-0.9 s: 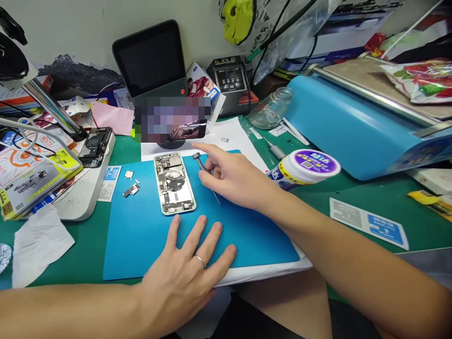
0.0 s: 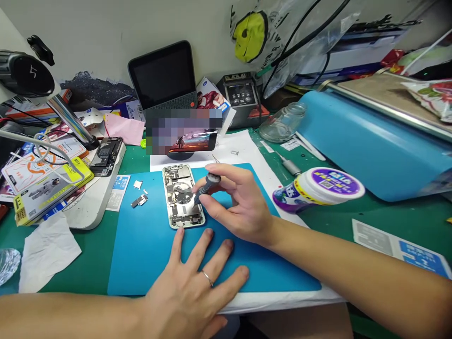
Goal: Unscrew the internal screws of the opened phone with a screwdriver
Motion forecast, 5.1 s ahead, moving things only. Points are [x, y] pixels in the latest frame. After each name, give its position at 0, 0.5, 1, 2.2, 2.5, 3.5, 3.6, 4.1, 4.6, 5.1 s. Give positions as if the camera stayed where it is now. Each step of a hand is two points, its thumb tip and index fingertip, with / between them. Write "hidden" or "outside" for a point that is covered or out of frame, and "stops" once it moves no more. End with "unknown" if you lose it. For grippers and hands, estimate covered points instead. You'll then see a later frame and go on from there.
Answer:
dark grey precision screwdriver: [206, 188] [201, 194] [199, 196] [197, 206] [196, 202] [195, 194] stops
right hand: [202, 200]/[206, 171] [198, 205]/[198, 175] [197, 207]/[194, 178] [196, 210]/[187, 191] [196, 212]/[196, 181] [193, 208]/[192, 181] [194, 208]/[194, 180] [193, 209]/[193, 179] [193, 209]/[192, 181] [193, 209]/[191, 182]

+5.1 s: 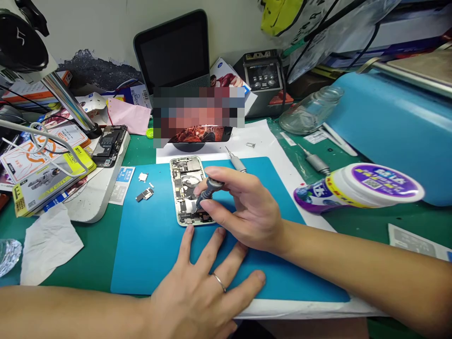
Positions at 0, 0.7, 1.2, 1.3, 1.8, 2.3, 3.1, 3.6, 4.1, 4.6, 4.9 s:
dark grey precision screwdriver: [208, 191] [207, 192] [207, 191] [207, 191] [206, 192] [206, 191] [202, 199] [201, 200] [200, 200] [197, 202] [196, 202]
right hand: [205, 205]/[206, 174] [205, 206]/[206, 176] [204, 206]/[206, 175] [204, 206]/[206, 175] [205, 206]/[205, 175] [205, 206]/[207, 173] [204, 210]/[208, 184] [204, 212]/[207, 188] [202, 210]/[198, 188] [197, 211]/[192, 191] [198, 210]/[186, 194]

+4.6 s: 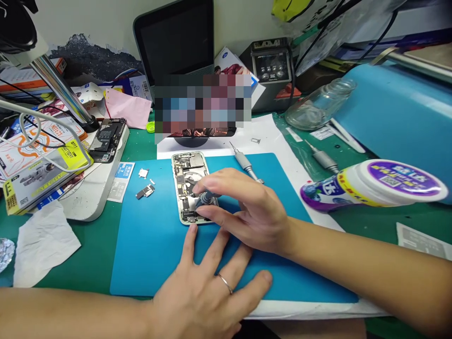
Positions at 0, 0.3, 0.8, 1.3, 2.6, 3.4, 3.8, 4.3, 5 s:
dark grey precision screwdriver: [204, 200] [203, 200] [203, 200] [203, 200] [204, 198] [205, 196] [206, 193] [205, 194] [211, 191]
right hand: [202, 209]/[201, 187] [203, 208]/[194, 191] [204, 209]/[199, 196] [205, 208]/[197, 193] [206, 205]/[198, 185] [209, 206]/[200, 185] [207, 205]/[201, 180] [203, 206]/[199, 181] [208, 208]/[222, 169]

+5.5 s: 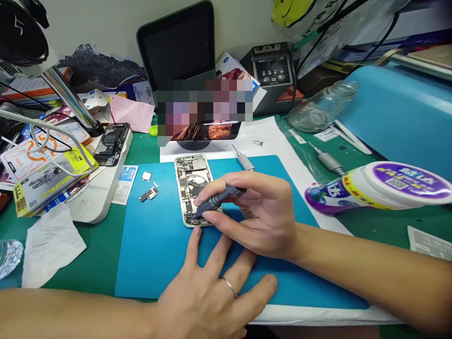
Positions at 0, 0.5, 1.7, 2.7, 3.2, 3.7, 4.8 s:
dark grey precision screwdriver: [216, 201] [202, 213] [204, 205] [214, 199] [206, 213] [196, 231] [193, 195]
left hand: [250, 323]/[275, 277] [249, 320]/[274, 276] outside/[259, 258] outside/[258, 260] unknown
right hand: [207, 216]/[224, 179] [202, 227]/[216, 207] [200, 217]/[214, 199] [208, 210]/[220, 190] unknown

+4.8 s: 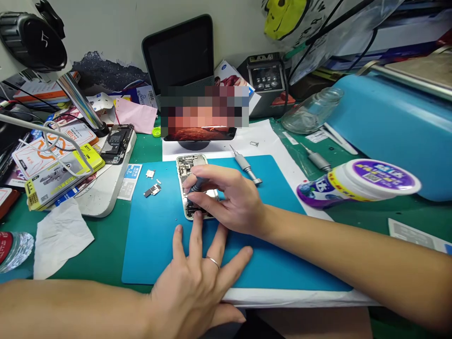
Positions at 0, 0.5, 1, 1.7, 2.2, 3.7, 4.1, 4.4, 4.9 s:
dark grey precision screwdriver: [196, 186] [191, 195] [192, 195] [193, 195] [192, 194] [191, 190] [191, 190] [191, 190] [192, 196]
left hand: [248, 320]/[252, 247] [248, 319]/[251, 248] [250, 319]/[251, 249] [248, 313]/[249, 247] [244, 308]/[250, 248] stops
right hand: [194, 198]/[191, 173] [189, 207]/[182, 191] [191, 205]/[182, 193] [190, 204]/[184, 189] [189, 203]/[180, 185] [193, 199]/[181, 181] [192, 200]/[183, 181] [193, 200]/[183, 181] [196, 201]/[181, 188]

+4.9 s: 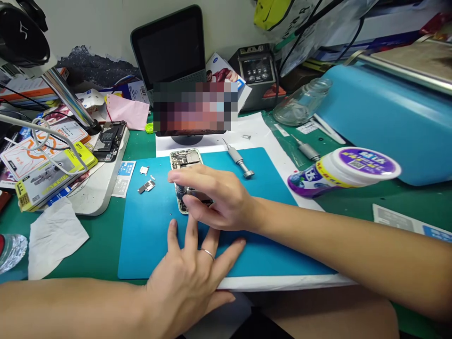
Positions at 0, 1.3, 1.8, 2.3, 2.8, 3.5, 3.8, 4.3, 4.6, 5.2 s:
dark grey precision screwdriver: [182, 190] [183, 190] [184, 193] [187, 191] [190, 188] [192, 188] [192, 189] [198, 192] [235, 147] [221, 178]
right hand: [187, 196]/[169, 183] [184, 200]/[182, 174] [182, 205]/[178, 181] [183, 201]/[178, 180] [186, 199]/[180, 173] [188, 199]/[191, 175] [189, 203]/[189, 180] [190, 205]/[201, 176] [225, 160]/[216, 146] [225, 178]/[220, 183]

